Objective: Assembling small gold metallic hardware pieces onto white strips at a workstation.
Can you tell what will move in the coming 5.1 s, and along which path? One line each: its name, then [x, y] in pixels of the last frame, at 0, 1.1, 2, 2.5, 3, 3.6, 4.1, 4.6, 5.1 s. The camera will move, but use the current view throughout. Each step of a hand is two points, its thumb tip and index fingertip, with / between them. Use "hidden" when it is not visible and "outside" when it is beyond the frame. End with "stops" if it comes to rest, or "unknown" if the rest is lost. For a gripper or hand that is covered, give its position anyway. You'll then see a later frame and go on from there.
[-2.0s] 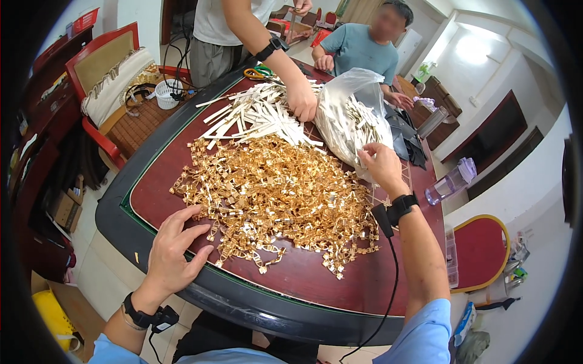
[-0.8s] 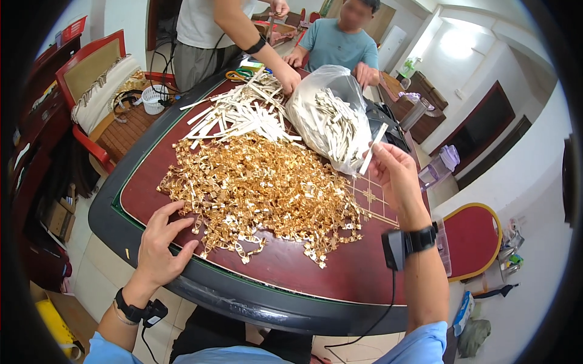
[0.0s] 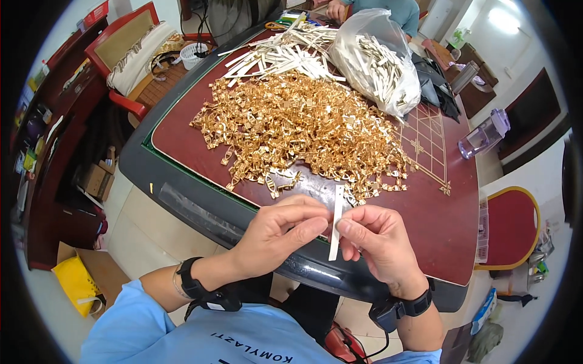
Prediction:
white strip: [336, 223] [314, 224] [324, 208] [332, 213] [323, 208] [309, 212] [297, 213] [299, 224] [309, 256]
gold metal link buckle: hidden hidden hidden hidden [382, 201] [380, 196] [379, 233] [366, 250] [369, 278]
left hand: [318, 224]/[331, 221] [319, 210]/[322, 211] [313, 213]/[329, 206] [311, 213]/[329, 208] [311, 216]/[329, 209] [317, 214]/[325, 203] [307, 217]/[313, 209] [311, 225]/[314, 222] [318, 255]/[329, 248]
right hand: [344, 222]/[337, 224] [371, 205]/[376, 193] [365, 195]/[375, 195] [378, 199]/[377, 191] [393, 206]/[391, 203] [385, 202]/[389, 200] [386, 243]/[389, 232] [377, 258]/[377, 254] [365, 283]/[365, 272]

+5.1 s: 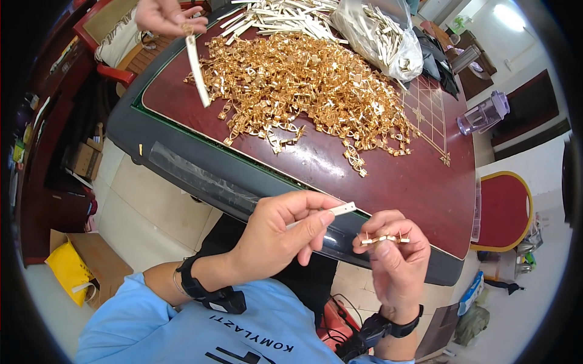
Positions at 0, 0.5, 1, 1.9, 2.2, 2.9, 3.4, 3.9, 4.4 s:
white strip: [317, 217] [316, 229] [316, 242] [302, 243] [300, 243] [299, 241] [294, 242] [293, 245] hidden
gold metal link buckle: [384, 239] [367, 247] [370, 251] [361, 249] [363, 247] [358, 249] [357, 250] [354, 253] [355, 257]
right hand: [380, 245]/[380, 232] [364, 255]/[361, 242] [363, 256]/[362, 244] [350, 254]/[353, 243] [351, 250]/[356, 241] [345, 250]/[355, 242] [346, 251]/[356, 245] [341, 255]/[357, 247] [344, 260]/[360, 252]

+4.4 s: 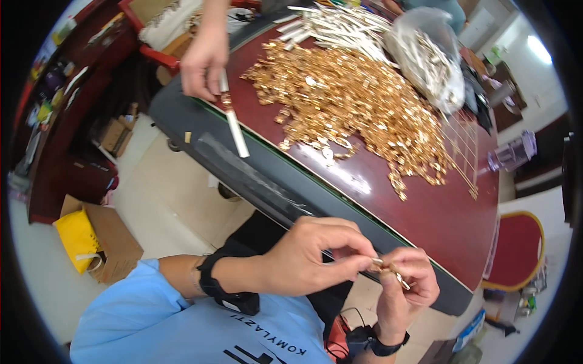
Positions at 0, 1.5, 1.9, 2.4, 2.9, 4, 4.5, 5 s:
white strip: hidden [342, 192] [334, 189] [328, 204] [335, 199] [312, 194] [302, 244] [267, 255]
gold metal link buckle: [390, 271] [374, 178] [371, 171] [367, 179] [369, 175] [355, 168] [355, 226] [306, 232]
left hand: [361, 260]/[369, 257] [334, 198]/[350, 186] [326, 191]/[346, 183] [338, 191]/[353, 184] [339, 202]/[356, 181] [331, 180]/[344, 166] [340, 230]/[342, 233] [295, 242]/[303, 243]
right hand: [379, 273]/[395, 267] [384, 172]/[378, 164] [383, 162]/[370, 157] [384, 168]/[366, 164] [386, 164]/[368, 158] [368, 161]/[354, 157] [353, 230]/[355, 226] [368, 205]/[371, 195]

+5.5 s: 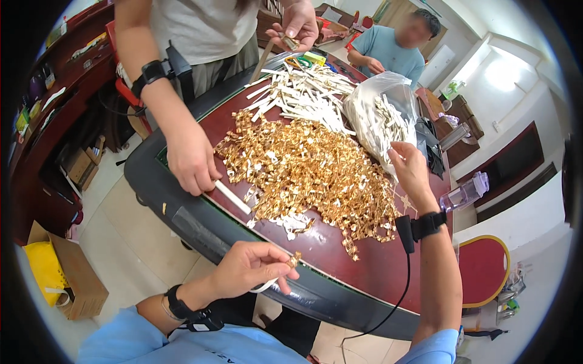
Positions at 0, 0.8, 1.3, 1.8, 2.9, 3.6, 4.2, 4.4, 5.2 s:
white strip: [268, 284] hidden hidden hidden [297, 316] [299, 335] [275, 360] outside hidden
gold metal link buckle: [294, 260] [291, 267] [292, 272] [291, 271] [325, 292] [325, 315] [307, 342] [299, 349] [286, 362]
handful of white strips: hidden hidden hidden [397, 151] [386, 254] stops
white strip: hidden hidden hidden hidden [400, 254] [408, 297] [330, 340] [320, 348] [310, 358]
left hand: [284, 269]/[291, 265] [284, 276]/[287, 275] [284, 279]/[289, 275] [284, 280]/[288, 275] [314, 299]/[323, 294] [318, 320]/[320, 319] [295, 349]/[304, 345] [288, 354]/[297, 350] outside
right hand: [390, 152]/[393, 147] [340, 123]/[347, 115] [375, 123]/[382, 127] [393, 149]/[401, 140] [398, 260]/[402, 248] [417, 285]/[416, 277] [331, 343]/[321, 332] [320, 352]/[310, 339] [306, 361]/[299, 348]

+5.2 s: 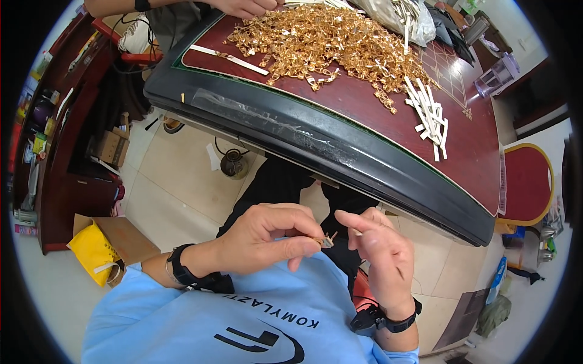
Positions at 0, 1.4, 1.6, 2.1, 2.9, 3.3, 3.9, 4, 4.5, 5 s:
gold metal link buckle: [327, 241] [321, 251] [322, 255] [322, 258] [324, 249] [317, 239] [318, 256] [317, 258] [314, 261] [313, 244]
white strip: [357, 233] [343, 246] [346, 247] [347, 248] [348, 242] [347, 241] [340, 250] [338, 252] [338, 252] [338, 242]
left hand: [311, 248]/[320, 246] [312, 257]/[321, 248] [312, 259]/[320, 251] [311, 262]/[319, 256] [314, 255]/[321, 245] [317, 249]/[321, 235] [310, 259]/[315, 253] [309, 259]/[315, 255] [306, 263]/[311, 258] [306, 245]/[312, 242]
right hand: [352, 240]/[341, 216] [339, 251]/[338, 231] [339, 252]/[336, 231] [338, 254]/[332, 227] [340, 246]/[339, 212] [339, 246]/[344, 205] [337, 261]/[330, 215] [335, 262]/[328, 214] [328, 263]/[326, 199] [324, 242]/[346, 195]

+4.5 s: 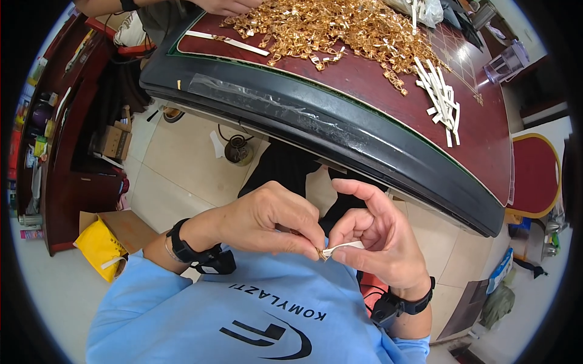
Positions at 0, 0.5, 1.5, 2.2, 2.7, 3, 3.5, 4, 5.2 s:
white strip: hidden [282, 224] hidden [289, 221] [285, 216] [284, 217] [285, 222] [295, 225] [303, 220]
gold metal link buckle: [322, 255] [321, 236] [327, 232] [315, 227] [312, 223] [311, 222] [313, 223] [319, 224] [327, 220]
white strip: [348, 245] [347, 234] [352, 238] [337, 231] [343, 229] [341, 230] [345, 231] [350, 229] [347, 221]
left hand: [314, 257]/[319, 251] [313, 237]/[320, 234] [310, 229]/[320, 223] [315, 241]/[321, 228] [316, 235]/[314, 232] [314, 234]/[316, 230] [320, 233]/[316, 234] [326, 235]/[325, 230] [335, 231]/[330, 228]
right hand: [337, 257]/[335, 187] [332, 233]/[356, 182] [336, 235]/[346, 227] [340, 240]/[340, 233] [334, 237]/[332, 220] [333, 237]/[329, 224] [331, 239]/[335, 225] [335, 234]/[339, 224] [343, 228]/[342, 219]

